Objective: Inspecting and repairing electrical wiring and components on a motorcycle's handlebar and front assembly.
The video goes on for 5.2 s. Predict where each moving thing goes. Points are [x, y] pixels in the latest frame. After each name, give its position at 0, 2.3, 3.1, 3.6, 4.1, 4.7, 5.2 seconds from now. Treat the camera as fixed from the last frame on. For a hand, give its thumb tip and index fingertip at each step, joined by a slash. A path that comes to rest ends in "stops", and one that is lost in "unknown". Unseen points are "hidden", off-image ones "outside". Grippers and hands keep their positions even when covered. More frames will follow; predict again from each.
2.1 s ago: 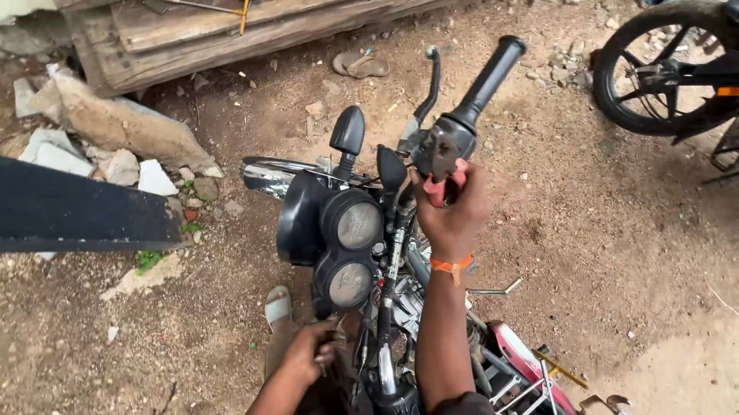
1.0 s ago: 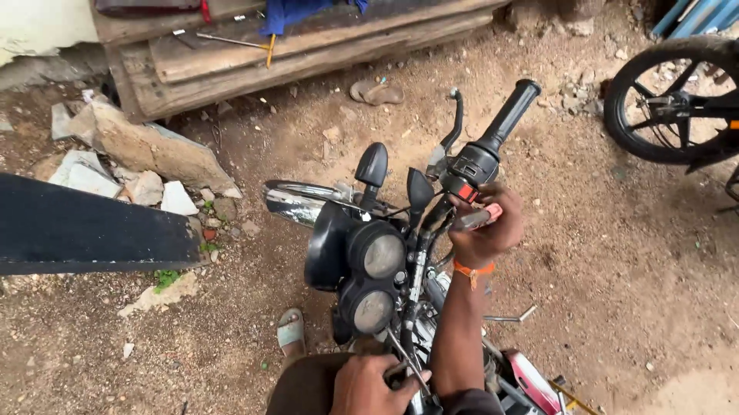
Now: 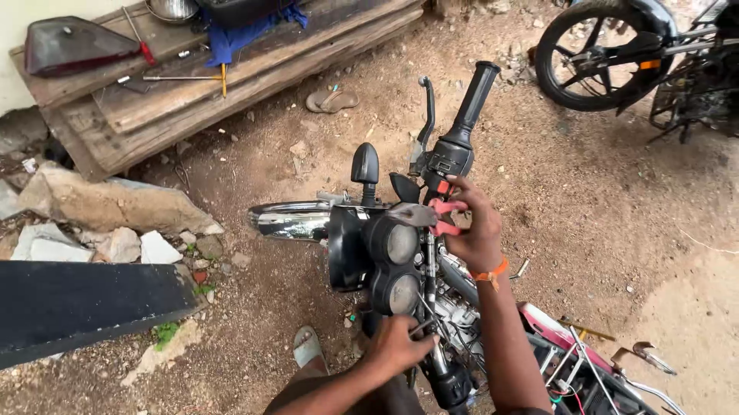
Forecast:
red-handled pliers: [430, 216] [463, 199] [463, 213] stops
metal T-handle wrench: [427, 320] hidden [378, 135] [370, 137] [390, 159] [377, 134] [338, 139]
motorcycle handlebar with gauges: [431, 254] [437, 223] [407, 227] [406, 225] [407, 229] [407, 228] [405, 223]

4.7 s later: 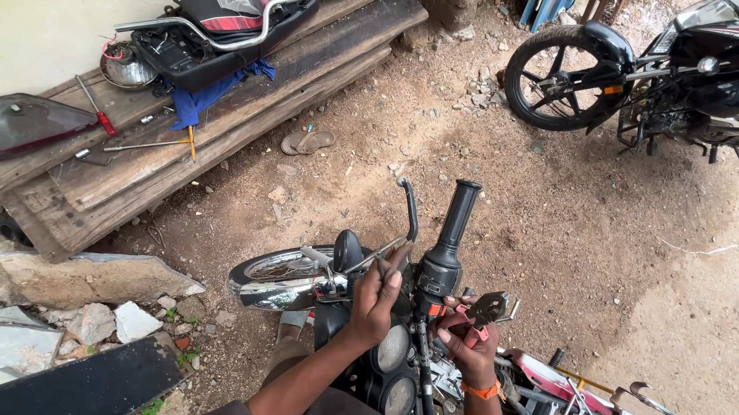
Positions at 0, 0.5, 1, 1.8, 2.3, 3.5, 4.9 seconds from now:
red-handled pliers: [476, 316] [477, 322] [481, 394] [451, 391] [475, 340] [483, 367] [499, 319]
metal T-handle wrench: [380, 258] [333, 254] [373, 284] [371, 295] [372, 310] [403, 294] [394, 278]
motorcycle handlebar with gauges: [423, 348] [422, 350] [424, 365] stops
left hand: [398, 275]/[404, 246] [360, 247]/[348, 253] [402, 300]/[393, 309] [375, 307]/[406, 311] [384, 346]/[407, 316] [416, 327]/[415, 322] [405, 277]/[415, 265]
right hand: [443, 333]/[462, 298] [447, 336]/[464, 305] [436, 361]/[453, 364] [410, 356]/[439, 358] [413, 366]/[434, 342] [409, 351]/[435, 342] [495, 349]/[477, 305]

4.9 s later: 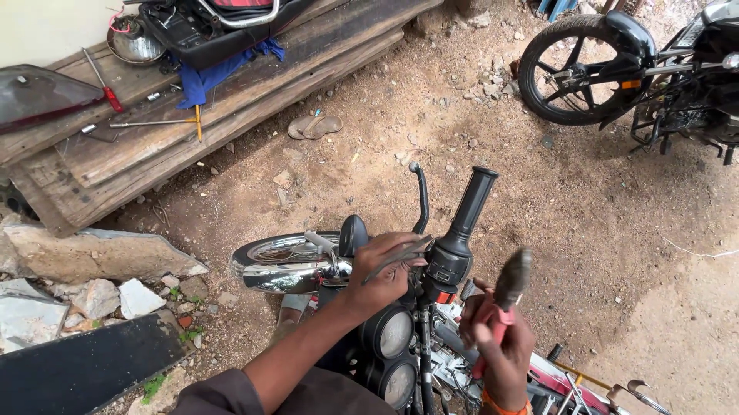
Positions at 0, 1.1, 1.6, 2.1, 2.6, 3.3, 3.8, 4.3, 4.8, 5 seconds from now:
red-handled pliers: [503, 302] [445, 320] [512, 333] [441, 347] [426, 365] hidden hidden [528, 343] [501, 410] [527, 403]
metal T-handle wrench: [398, 258] [428, 277] [411, 280] [413, 273] [401, 276] [396, 271] [405, 272] [407, 267] [379, 238] [329, 218]
motorcycle handlebar with gauges: [425, 344] [423, 351] [419, 347] [430, 331] [438, 326] [462, 340] [466, 345] [478, 349] [475, 347] [415, 335]
left hand: [410, 257]/[420, 246] [430, 278]/[436, 269] [427, 265]/[428, 255] [415, 268]/[426, 251] [416, 269]/[423, 255] [420, 250]/[429, 241] [420, 252]/[434, 243] [433, 250]/[441, 245] [406, 227]/[411, 224] [343, 214]/[338, 216]
right hand: [498, 331]/[481, 288] [462, 371]/[449, 323] [497, 353]/[523, 322] [435, 413]/[438, 368] [446, 355]/[429, 335] [451, 350]/[441, 306] [457, 343]/[441, 300] [509, 353]/[545, 321] outside/[511, 414] [519, 412]/[550, 411]

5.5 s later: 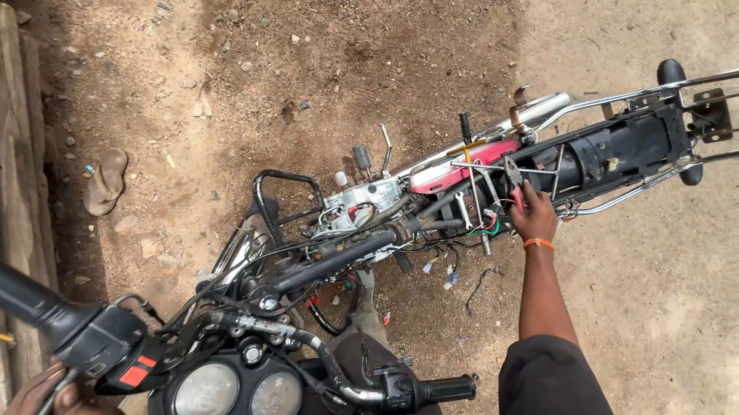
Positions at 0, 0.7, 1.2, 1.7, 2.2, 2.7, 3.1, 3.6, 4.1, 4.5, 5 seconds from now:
red-handled pliers: [517, 188] [539, 174] [549, 189] stops
metal T-handle wrench: [69, 406] [68, 410] [140, 376] [149, 369] [147, 385] [144, 401] [142, 414] [135, 401] [81, 406] [46, 391] [79, 402]
motorcycle handlebar with gauges: [289, 335] [284, 328] [268, 402] outside outside outside outside outside [114, 413] outside [159, 414]
right hand: [513, 206]/[523, 180] [528, 183]/[546, 163] outside/[110, 350] [164, 407]/[139, 298] outside [108, 413]/[132, 396] [115, 411]/[131, 384] [123, 402]/[143, 382] [67, 408]/[96, 391] outside/[45, 405] outside/[85, 400]

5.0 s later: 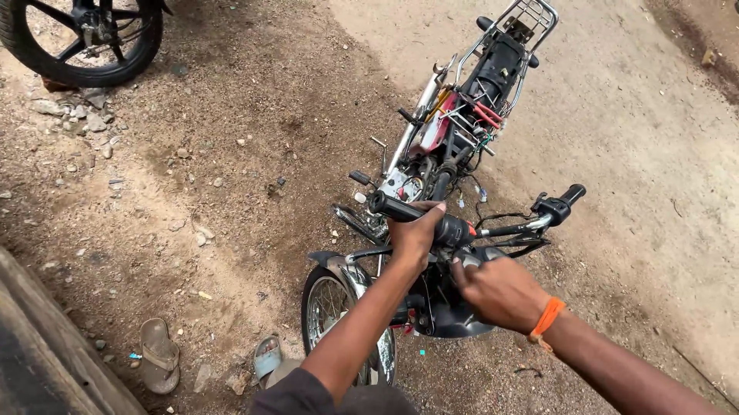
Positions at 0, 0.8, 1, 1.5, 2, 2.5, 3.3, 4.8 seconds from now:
metal T-handle wrench: [460, 265] [424, 272] [427, 275] [422, 267] [403, 280] [409, 283] [413, 251] [407, 262]
motorcycle handlebar with gauges: [499, 232] [463, 210] [464, 211] [465, 221] [462, 224] [449, 176] [446, 162] [449, 172]
left hand: [443, 204]/[437, 200] [412, 206]/[413, 203] [412, 207]/[414, 205] [407, 212]/[410, 209] [404, 216]/[406, 211] [400, 197]/[405, 192] [394, 192]/[398, 189] [394, 186]/[397, 181]
right hand: [471, 286]/[461, 262] [421, 275]/[420, 268] [425, 277]/[423, 268] [433, 289]/[427, 263] [406, 302]/[404, 274] [423, 276]/[406, 260] [406, 250]/[405, 242] [413, 264]/[406, 248]

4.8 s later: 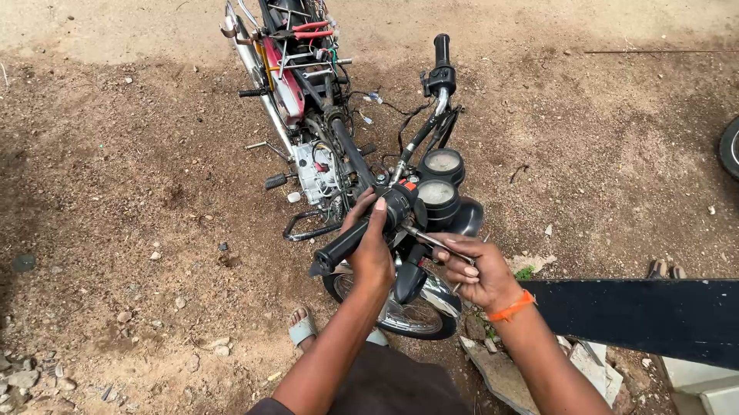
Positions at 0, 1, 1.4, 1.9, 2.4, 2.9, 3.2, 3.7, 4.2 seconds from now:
metal T-handle wrench: [445, 248] [437, 238] [435, 240] [421, 244] [419, 243] [422, 241] [437, 264] [427, 260] [426, 256]
motorcycle handlebar with gauges: [409, 152] [408, 136] [413, 133] [421, 138] [421, 143] [415, 153] [413, 146] [413, 139] [412, 139]
left hand: [379, 205]/[374, 197] [379, 205]/[376, 197] [380, 206]/[377, 198] [373, 215]/[370, 208] [373, 217]/[370, 208] [369, 215]/[365, 207] [369, 222]/[367, 214] [372, 224]/[368, 216] [366, 226]/[361, 218]
right hand: [450, 245]/[432, 238] [441, 240]/[431, 242] [433, 245]/[425, 243] [438, 262]/[425, 246] [445, 265]/[429, 241] [432, 243]/[420, 243] [438, 251]/[417, 251] [427, 258]/[414, 257] [417, 257]/[409, 260]

